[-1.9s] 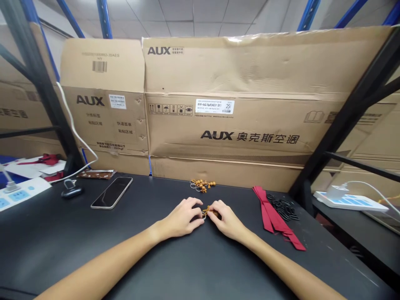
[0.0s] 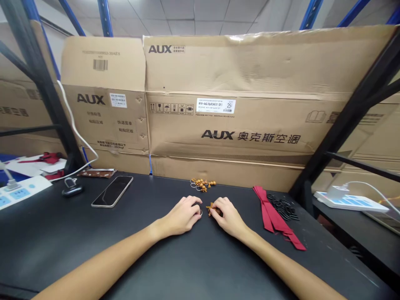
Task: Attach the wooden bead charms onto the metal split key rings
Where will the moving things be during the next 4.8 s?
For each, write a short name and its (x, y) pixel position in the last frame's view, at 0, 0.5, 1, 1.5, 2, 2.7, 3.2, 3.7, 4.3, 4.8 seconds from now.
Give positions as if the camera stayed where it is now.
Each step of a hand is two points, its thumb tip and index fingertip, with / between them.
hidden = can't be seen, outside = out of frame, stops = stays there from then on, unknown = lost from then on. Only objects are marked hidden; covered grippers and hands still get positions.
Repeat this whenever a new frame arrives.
silver split key ring: (201, 212) (187, 197) (184, 196) (181, 194) stops
silver split key ring: (193, 185) (193, 185) (199, 196) (206, 209) (203, 210) (204, 212) stops
wooden bead charm: (210, 208) (214, 200) (217, 195) (220, 195) stops
wooden bead charm: (202, 187) (202, 187) (202, 187) (208, 214) stops
left hand: (200, 215)/(199, 217) (185, 197)/(184, 199) (202, 198)/(204, 191) (204, 218)/(207, 217) (203, 212)/(203, 215) (202, 209)/(202, 215) (204, 215)/(203, 218) (205, 217)/(205, 219) (204, 213)/(205, 217) (204, 213)/(204, 217)
right hand: (212, 208)/(213, 213) (212, 208)/(212, 213) (217, 203)/(214, 203) (214, 213)/(207, 213) (214, 207)/(206, 210) (209, 210)/(210, 217) stops

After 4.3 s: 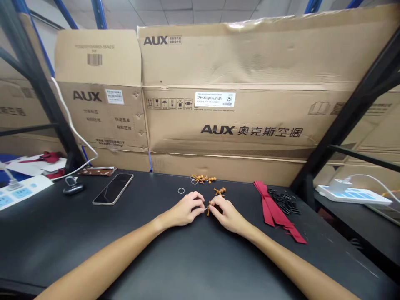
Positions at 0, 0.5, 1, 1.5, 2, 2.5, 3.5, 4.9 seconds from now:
wooden bead charm: (209, 208) (209, 210) (209, 211) (209, 210) (208, 210) (208, 210) (209, 208) (215, 198)
left hand: (204, 209)/(205, 213) (204, 209)/(204, 213) (205, 211)/(205, 215) (207, 217)/(203, 214) (205, 214)/(204, 213) (205, 215)/(205, 214) (204, 212)/(205, 215) (190, 196)/(190, 197)
right hand: (210, 206)/(212, 211) (209, 206)/(211, 213) (209, 206)/(211, 213) (209, 206)/(210, 213) (209, 205)/(211, 211) (209, 206)/(211, 213) (210, 204)/(212, 210) (218, 198)/(214, 196)

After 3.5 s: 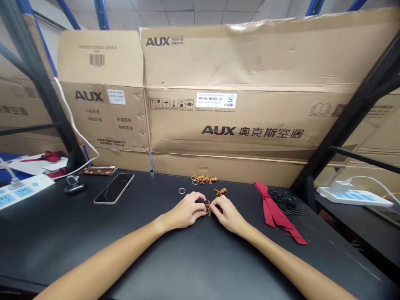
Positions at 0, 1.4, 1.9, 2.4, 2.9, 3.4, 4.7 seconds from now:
silver split key ring: (206, 208) hidden hidden (188, 185) stops
silver split key ring: (194, 182) (194, 182) (194, 182) (205, 206) stops
wooden bead charm: (209, 208) (216, 199) (218, 191) hidden hidden hidden hidden
wooden bead charm: (202, 179) (202, 179) (202, 179) (204, 199) (207, 209) stops
left hand: (205, 212)/(206, 215) (191, 197)/(191, 197) (190, 188)/(193, 187) (203, 212)/(207, 212) (204, 213)/(206, 212) stops
right hand: (211, 205)/(213, 211) (219, 199)/(215, 196) (216, 200)/(214, 199) (215, 206)/(206, 200) (211, 208)/(211, 212) stops

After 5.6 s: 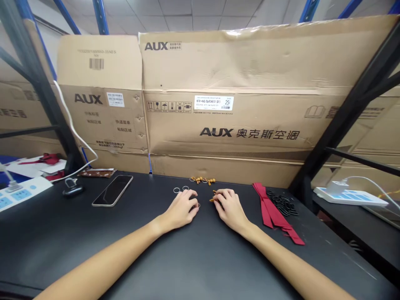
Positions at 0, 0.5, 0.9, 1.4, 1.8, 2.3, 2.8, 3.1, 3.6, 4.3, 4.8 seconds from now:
silver split key ring: (198, 206) (191, 196) hidden hidden hidden (183, 191) stops
silver split key ring: (192, 178) (192, 178) (192, 178) (192, 178) (198, 190) (208, 211) stops
wooden bead charm: (213, 200) (215, 199) (217, 197) (219, 193) hidden hidden hidden hidden hidden hidden hidden
wooden bead charm: (199, 179) (199, 179) (199, 179) (199, 179) (199, 179) (209, 206) stops
left hand: (198, 207)/(197, 210) (190, 198)/(189, 198) (193, 203)/(195, 194) (191, 200)/(186, 188) (202, 189)/(199, 181) (204, 215)/(210, 213) (206, 216)/(207, 214) (205, 214)/(203, 214) stops
right hand: (216, 201)/(214, 201) (216, 201)/(211, 194) (220, 199)/(213, 193) (222, 199)/(216, 188) (213, 205)/(209, 198) (212, 209)/(204, 205) (211, 207)/(209, 211) (210, 211)/(207, 213) (211, 209)/(209, 210) stops

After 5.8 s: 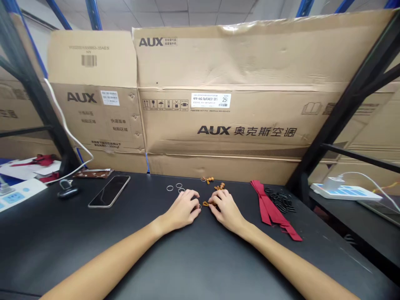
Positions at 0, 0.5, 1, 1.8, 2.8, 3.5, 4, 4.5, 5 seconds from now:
silver split key ring: (199, 206) (191, 192) (189, 192) stops
silver split key ring: (203, 179) (203, 179) (204, 189) (205, 210) (205, 207) (205, 207) (206, 207) (205, 209) (198, 204)
wooden bead charm: (208, 203) (213, 196) (213, 196) hidden hidden hidden hidden hidden hidden
wooden bead charm: (209, 180) (209, 180) (210, 180) (206, 205) (209, 208) (210, 207) (211, 206) (210, 205) (214, 198)
left hand: (200, 209)/(198, 211) (191, 195)/(194, 192) (204, 189)/(207, 184) (205, 216)/(208, 207) (206, 214)/(203, 213) (204, 209)/(204, 212) (205, 210)/(205, 213) (205, 211)/(206, 214) (200, 206)/(197, 208)
right hand: (211, 203)/(209, 205) (212, 200)/(211, 200) (210, 202)/(209, 203) (212, 208)/(209, 210) (209, 209)/(208, 212) (210, 206)/(210, 209) (210, 205)/(210, 208) (211, 203)/(210, 206) (215, 199)/(214, 197)

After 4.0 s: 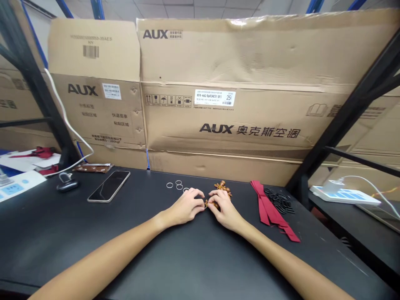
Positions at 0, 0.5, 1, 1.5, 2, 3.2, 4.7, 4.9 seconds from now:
silver split key ring: (205, 205) (204, 207) (197, 201) (190, 193) (190, 192) (193, 194) hidden (176, 188)
wooden bead charm: (210, 204) (209, 203) (213, 196) (215, 197) (216, 198) (217, 195) (217, 185) (217, 186)
left hand: (204, 208)/(204, 211) (204, 209)/(204, 211) (199, 203)/(196, 205) (193, 195)/(184, 183) (193, 195)/(193, 187) (194, 196)/(198, 189) (186, 192)/(188, 181) (200, 209)/(202, 195)
right hand: (209, 203)/(209, 206) (210, 201)/(209, 204) (214, 197)/(213, 195) (210, 201)/(215, 188) (209, 201)/(214, 184) (213, 197)/(212, 187) (216, 194)/(212, 188) (210, 200)/(209, 189)

